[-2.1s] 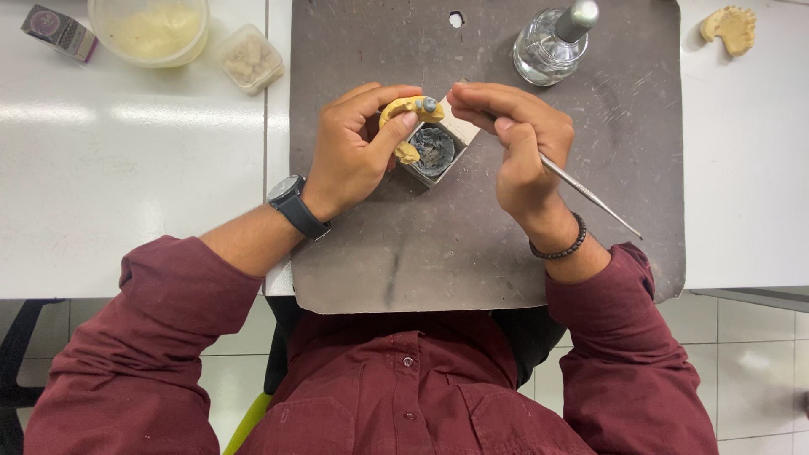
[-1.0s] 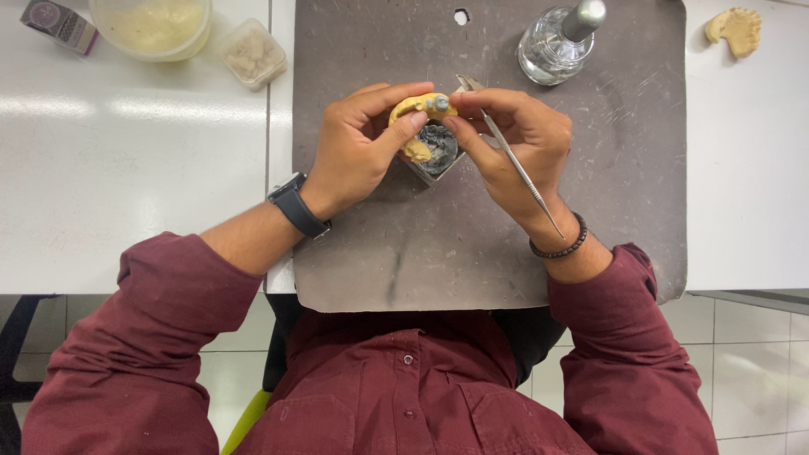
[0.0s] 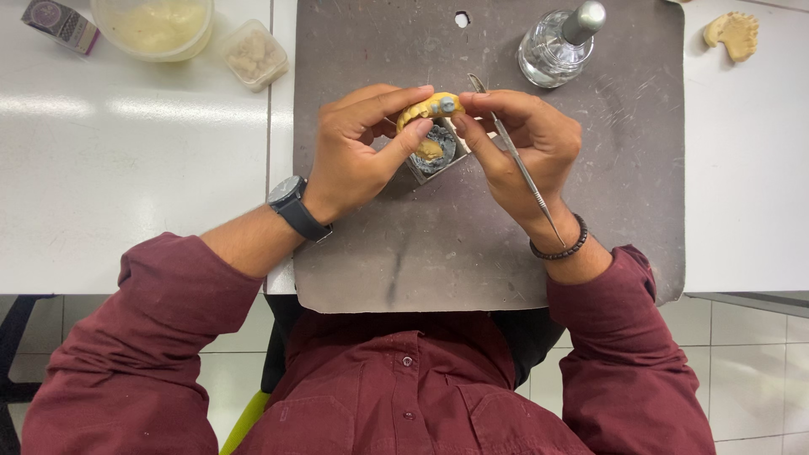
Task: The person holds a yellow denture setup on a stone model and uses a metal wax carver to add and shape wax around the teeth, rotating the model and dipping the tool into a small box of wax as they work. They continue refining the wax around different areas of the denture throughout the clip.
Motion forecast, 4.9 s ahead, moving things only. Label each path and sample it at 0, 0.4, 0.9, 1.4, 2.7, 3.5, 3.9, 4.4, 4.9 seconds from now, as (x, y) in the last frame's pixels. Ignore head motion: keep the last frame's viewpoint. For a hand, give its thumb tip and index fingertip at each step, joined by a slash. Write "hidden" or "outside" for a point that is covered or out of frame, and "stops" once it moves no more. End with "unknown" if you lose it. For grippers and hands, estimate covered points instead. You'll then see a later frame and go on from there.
yellow dental model with blue-grey wax teeth: (426, 115) (437, 124) (441, 123) (441, 123) (441, 124) (440, 125) (440, 125) (441, 125) (436, 119)
metal wax carver: (517, 159) (523, 156) (556, 151) (538, 174) (513, 185) (517, 185) (511, 187) (518, 187) (537, 178)
left hand: (425, 128)/(433, 91) (421, 127)/(437, 95) (426, 125)/(449, 87) (426, 126)/(448, 86) (429, 136)/(447, 90) (430, 140)/(447, 91) (431, 139)/(448, 90) stops
right hand: (460, 115)/(474, 94) (469, 110)/(480, 90) (497, 94)/(498, 64) (471, 122)/(486, 124) (454, 134)/(474, 132) (463, 130)/(482, 134) (455, 137)/(474, 133) (462, 133)/(482, 134) (466, 128)/(488, 133)

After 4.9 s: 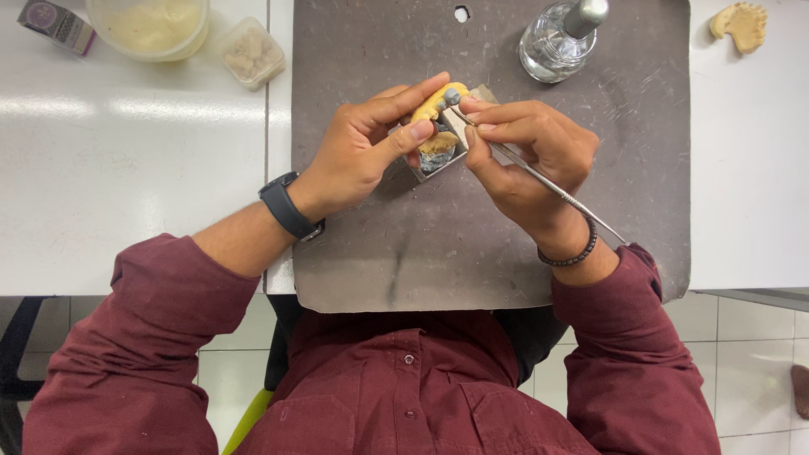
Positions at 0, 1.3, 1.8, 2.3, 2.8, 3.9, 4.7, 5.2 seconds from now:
metal wax carver: (538, 176) (559, 167) (559, 157) (573, 141) (528, 145) (550, 160) (560, 150) (534, 179)
left hand: (428, 131)/(447, 80) (408, 104)/(440, 77) (405, 104)/(448, 92) (424, 116)/(436, 74) (414, 110)/(440, 89) (435, 135)/(444, 88) (426, 120)/(441, 85) (440, 146)/(447, 89)
right hand: (467, 125)/(488, 130) (486, 117)/(511, 122) (498, 105)/(503, 83) (496, 100)/(508, 84) (453, 123)/(463, 88) (474, 116)/(487, 107) (495, 105)/(507, 95) (471, 125)/(488, 127)

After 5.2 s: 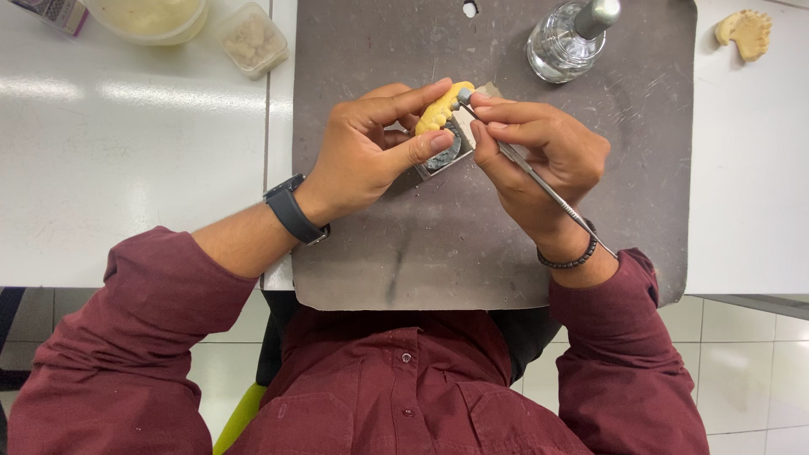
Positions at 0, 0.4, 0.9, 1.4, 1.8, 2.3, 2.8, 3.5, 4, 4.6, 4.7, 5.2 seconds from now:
yellow dental model with blue-grey wax teeth: (441, 109) (441, 114) (430, 127) (430, 116) (430, 118) (429, 118) (437, 116) (440, 110) (444, 121) stops
metal wax carver: (538, 181) (540, 185) (593, 176) (539, 158) (534, 161) (531, 161) (533, 160) (559, 159) (559, 170) stops
left hand: (444, 144)/(453, 85) (433, 129)/(450, 86) (415, 103)/(447, 94) (411, 106)/(442, 89) (412, 107)/(444, 93) (411, 104)/(444, 93) (419, 124)/(450, 97) (434, 133)/(452, 79) (450, 154)/(457, 82) (450, 161)/(459, 91) (451, 161)/(459, 91) (454, 167)/(457, 83)
right hand: (476, 123)/(493, 126) (471, 132)/(494, 136) (549, 127)/(512, 97) (479, 118)/(486, 104) (459, 126)/(476, 103) (458, 128)/(475, 105) (467, 120)/(476, 102) (490, 112)/(505, 104) (482, 124)/(501, 128) (477, 130)/(495, 134) (478, 125)/(499, 130) (483, 123)/(504, 126)

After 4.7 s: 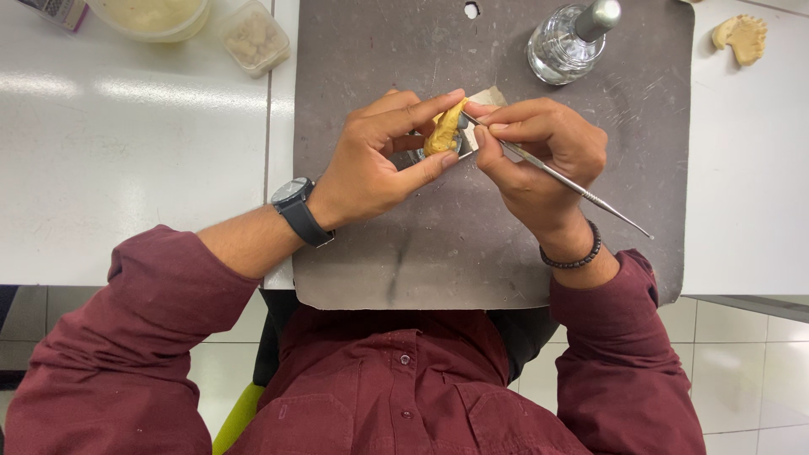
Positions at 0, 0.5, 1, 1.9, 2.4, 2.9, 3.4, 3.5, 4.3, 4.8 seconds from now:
yellow dental model with blue-grey wax teeth: (445, 128) (444, 126) (444, 134) (438, 131) (435, 128) (434, 128) (418, 130) (418, 133) (434, 122) (434, 124)
metal wax carver: (556, 174) (558, 171) (554, 177) (556, 179) (553, 181) (552, 181) (578, 154) (578, 151) (563, 155) (559, 160)
left hand: (451, 161)/(461, 92) (455, 167)/(458, 84) (454, 171)/(458, 92) (452, 165)/(459, 92) (450, 161)/(456, 89) (445, 156)/(454, 96) (396, 156)/(448, 109) (395, 154)/(450, 111) (452, 156)/(443, 85) (452, 156)/(446, 84)
right hand: (479, 126)/(499, 131) (483, 124)/(504, 127) (475, 132)/(493, 137) (474, 135)/(492, 143) (471, 139)/(488, 144) (470, 135)/(489, 141) (504, 106)/(523, 115) (505, 106)/(523, 115) (488, 116)/(501, 108) (476, 127)/(489, 120)

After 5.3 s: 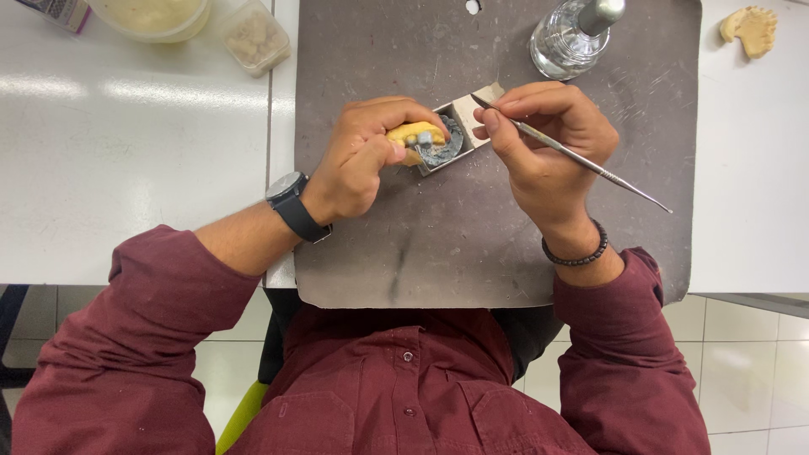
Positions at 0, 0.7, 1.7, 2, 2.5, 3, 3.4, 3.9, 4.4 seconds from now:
yellow dental model with blue-grey wax teeth: (415, 138) (401, 136) (437, 121) stops
metal wax carver: (571, 153) (566, 152) (555, 165) (554, 167) (558, 165) (558, 165) (553, 170) stops
left hand: (395, 150)/(438, 132) (384, 130)/(417, 136) (450, 155)/(452, 79) stops
right hand: (491, 111)/(508, 105) (484, 114)/(501, 108) (474, 124)/(489, 128) stops

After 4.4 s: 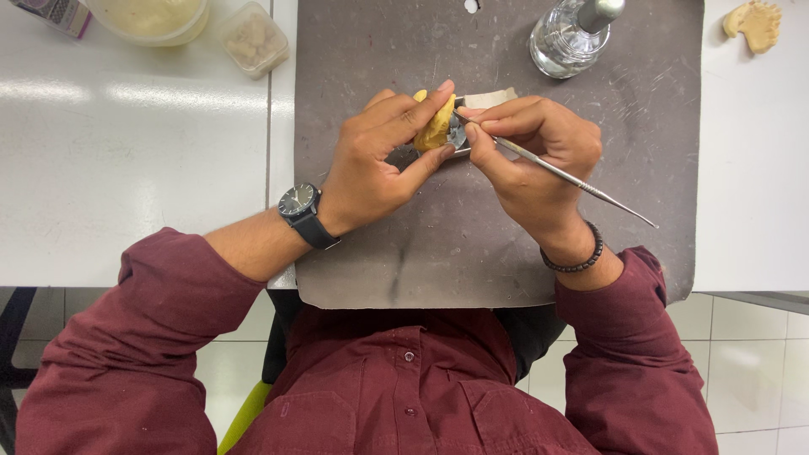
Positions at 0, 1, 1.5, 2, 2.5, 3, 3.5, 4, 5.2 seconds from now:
yellow dental model with blue-grey wax teeth: (435, 123) (433, 123) (432, 123) (430, 118) (417, 119) (410, 119) (414, 115) (403, 131) (430, 119)
metal wax carver: (555, 171) (551, 174) (553, 169) (551, 169) (523, 169) (511, 168) (520, 169) (539, 147) (542, 165)
left hand: (447, 152)/(450, 80) (449, 154)/(447, 77) (446, 152)/(448, 80) (446, 148)/(449, 76) (429, 149)/(433, 80) (423, 145)/(421, 80) (425, 145)/(429, 82) (390, 123)/(424, 111) (441, 152)/(435, 94)
right hand: (472, 124)/(490, 128) (467, 129)/(483, 134) (471, 123)/(489, 128) (469, 126)/(486, 130) (446, 130)/(459, 134) (441, 123)/(453, 127) (448, 127)/(459, 128) (475, 99)/(492, 106) (463, 126)/(481, 131)

